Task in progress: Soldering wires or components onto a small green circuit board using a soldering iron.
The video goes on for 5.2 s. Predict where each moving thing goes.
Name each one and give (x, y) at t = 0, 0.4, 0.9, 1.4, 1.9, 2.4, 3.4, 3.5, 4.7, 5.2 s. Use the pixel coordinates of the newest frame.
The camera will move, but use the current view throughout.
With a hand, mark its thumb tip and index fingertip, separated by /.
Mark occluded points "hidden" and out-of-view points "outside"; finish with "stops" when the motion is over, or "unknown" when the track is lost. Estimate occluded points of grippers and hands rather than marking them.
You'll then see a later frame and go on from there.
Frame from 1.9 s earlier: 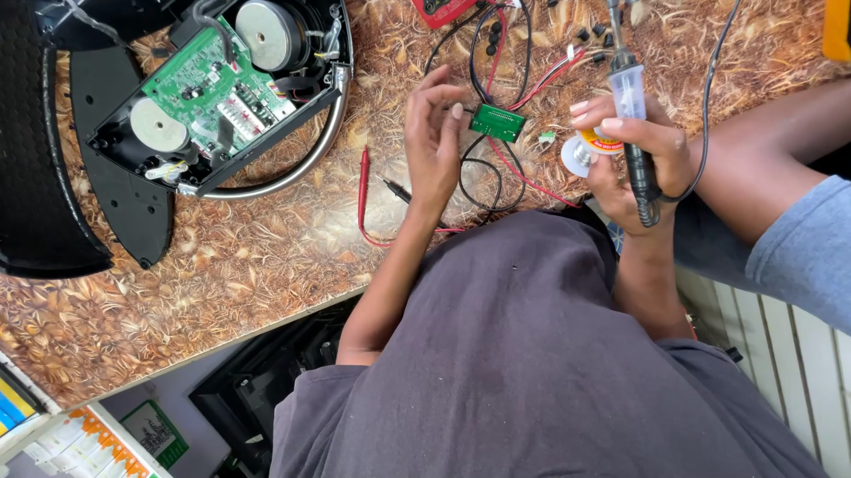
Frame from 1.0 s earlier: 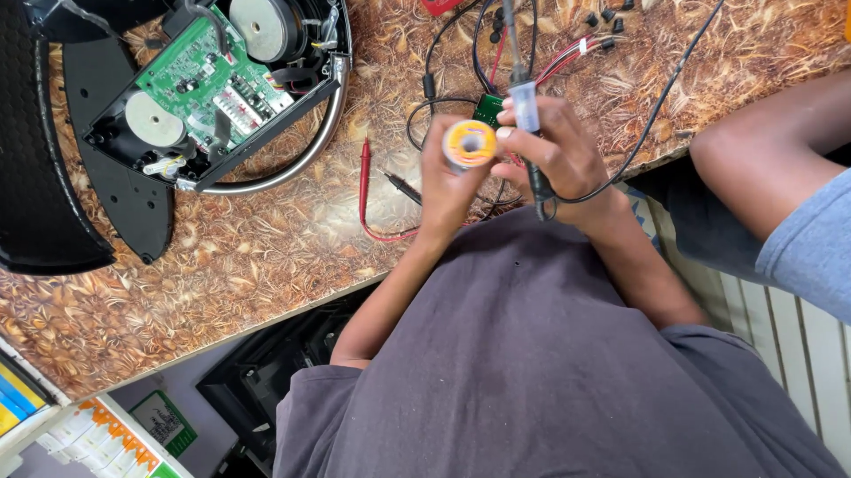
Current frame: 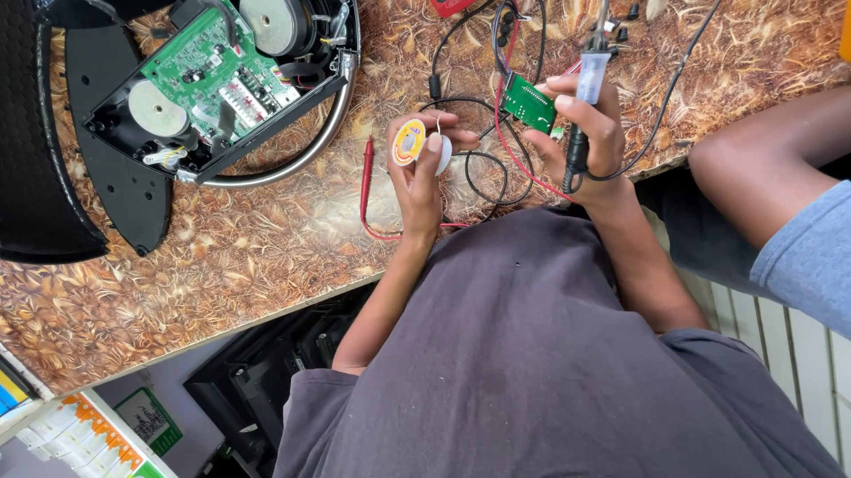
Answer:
soldering iron with black handle: (592, 77) (524, 96) (572, 116) (591, 136) (584, 144) (576, 149) (554, 135) (541, 144) (591, 148) (580, 153)
solder spool with yellow label: (418, 145) (441, 145) (462, 145) (464, 153) (471, 143) (471, 142) (480, 181) (487, 188) (460, 158) (460, 158)
small green circuit board with wires: (529, 104) (501, 117) (510, 117) stops
left hand: (436, 140)/(435, 125) (470, 143)/(462, 145) (470, 158)/(469, 136) (477, 153)/(476, 137) (480, 155)/(480, 136) (480, 154)/(480, 133) (505, 197)/(508, 172) (515, 203)/(513, 181) (474, 147)/(467, 146) (468, 149)/(466, 145)
right hand: (528, 133)/(563, 107) (510, 135)/(509, 117) (564, 165)/(570, 131) (612, 147)/(615, 138) (596, 151)/(608, 145) (586, 165)/(599, 153) (545, 167)/(538, 150) (525, 178)/(524, 158) (599, 165)/(599, 160) (586, 166)/(592, 158)

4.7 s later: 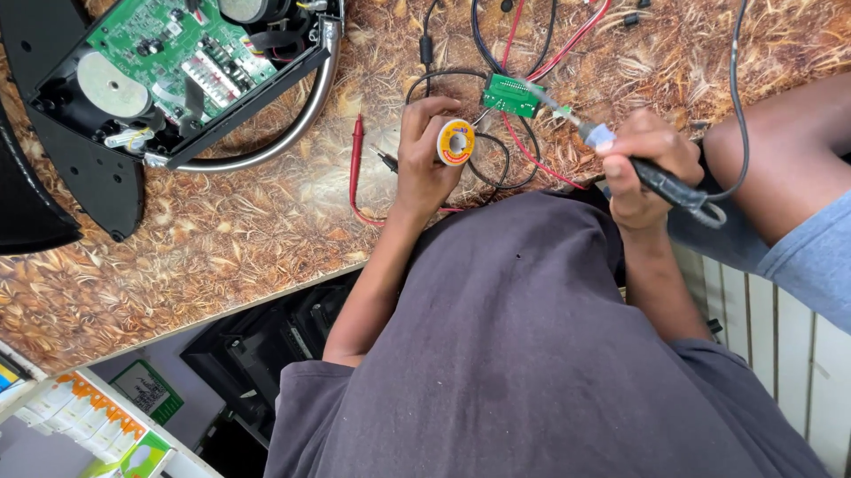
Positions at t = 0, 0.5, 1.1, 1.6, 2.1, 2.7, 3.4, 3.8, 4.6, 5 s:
soldering iron with black handle: (600, 138) (586, 140) (582, 141) (580, 140) (593, 130) (585, 113) (586, 113) (584, 113) (577, 110) (576, 110)
right hand: (609, 158)/(607, 151) (592, 155)/(599, 145) (588, 160)/(593, 151) (586, 159)/(594, 152) (607, 143)/(626, 129) (607, 110)/(620, 110) (608, 110)/(620, 110) (605, 109)/(619, 109) (600, 105)/(613, 108) (597, 105)/(610, 108)

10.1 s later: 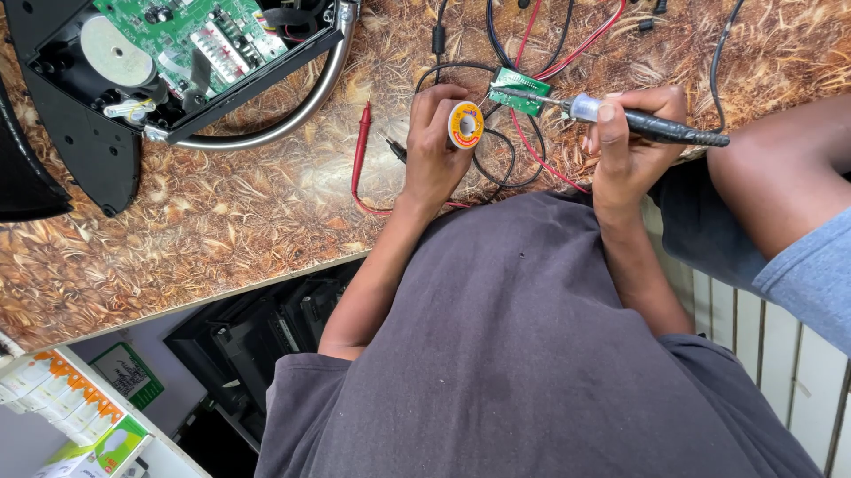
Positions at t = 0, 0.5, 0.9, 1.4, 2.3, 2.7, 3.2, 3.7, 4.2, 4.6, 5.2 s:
soldering iron with black handle: (586, 108) (585, 107) (620, 108) (733, 82) (580, 110) (584, 112) (586, 112) (568, 71) (605, 74) (726, 105) (721, 104)
solder spool with yellow label: (465, 125) (466, 125) (451, 124) (398, 63) (391, 79) stops
small green circuit board with wires: (519, 92) (519, 92) (519, 92) (519, 92) (519, 92) (519, 92) (519, 92) (516, 96) (543, 98) (593, 136) (592, 138)
left hand: (471, 117)/(469, 111) (473, 117)/(471, 109) (476, 114)/(465, 104) (414, 75)/(376, 33) (406, 88)/(375, 50) (417, 87)/(381, 52) (422, 88)/(391, 55) (429, 93)/(403, 63) (458, 111)/(460, 90) (532, 129)/(543, 63) (571, 158)/(544, 72)
right hand: (611, 102)/(624, 108) (610, 102)/(624, 108) (649, 111)/(656, 110) (746, 117)/(756, 94) (599, 104)/(599, 102) (609, 105)/(605, 104) (612, 106)/(608, 106) (522, 111)/(542, 87) (533, 122)/(568, 85) (590, 170)/(686, 124) (590, 173)/(688, 128)

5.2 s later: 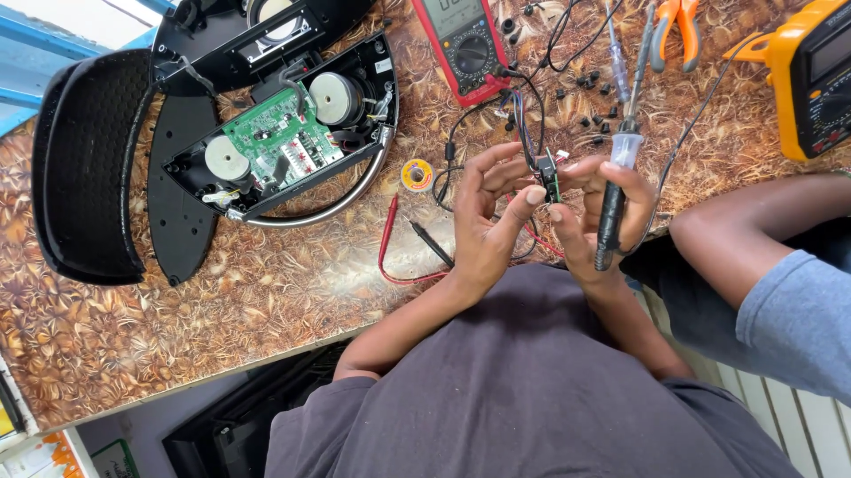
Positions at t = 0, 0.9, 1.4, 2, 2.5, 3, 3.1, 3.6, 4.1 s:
soldering iron with black handle: (624, 151) (601, 169) (626, 173) (643, 178) (667, 225) (638, 233) (636, 231) (630, 226) (629, 227)
small green circuit board with wires: (549, 179) (538, 179) (492, 182) (502, 190) stops
left hand: (537, 193)/(513, 142) (513, 173)/(544, 156) (464, 173)/(520, 162) (475, 170)/(528, 188) (475, 166)/(518, 184) (474, 161)/(514, 181) (472, 162)/(521, 192) stops
right hand: (552, 204)/(608, 168) (525, 202)/(569, 179) (563, 216)/(603, 186) (603, 226)/(642, 199) (689, 270)/(694, 222) (672, 249)/(667, 231) (669, 246)/(667, 229) (661, 241)/(663, 226) (663, 242)/(661, 227)

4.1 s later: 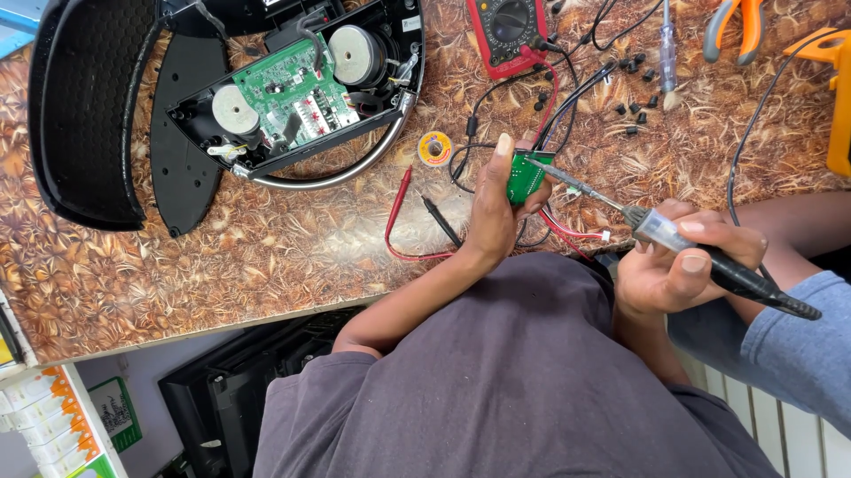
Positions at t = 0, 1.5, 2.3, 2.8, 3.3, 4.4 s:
left hand: (500, 142)/(547, 178) (506, 143)/(540, 158) (505, 143)/(542, 170) (501, 141)/(546, 167) (507, 142)/(559, 163) (513, 141)/(565, 159)

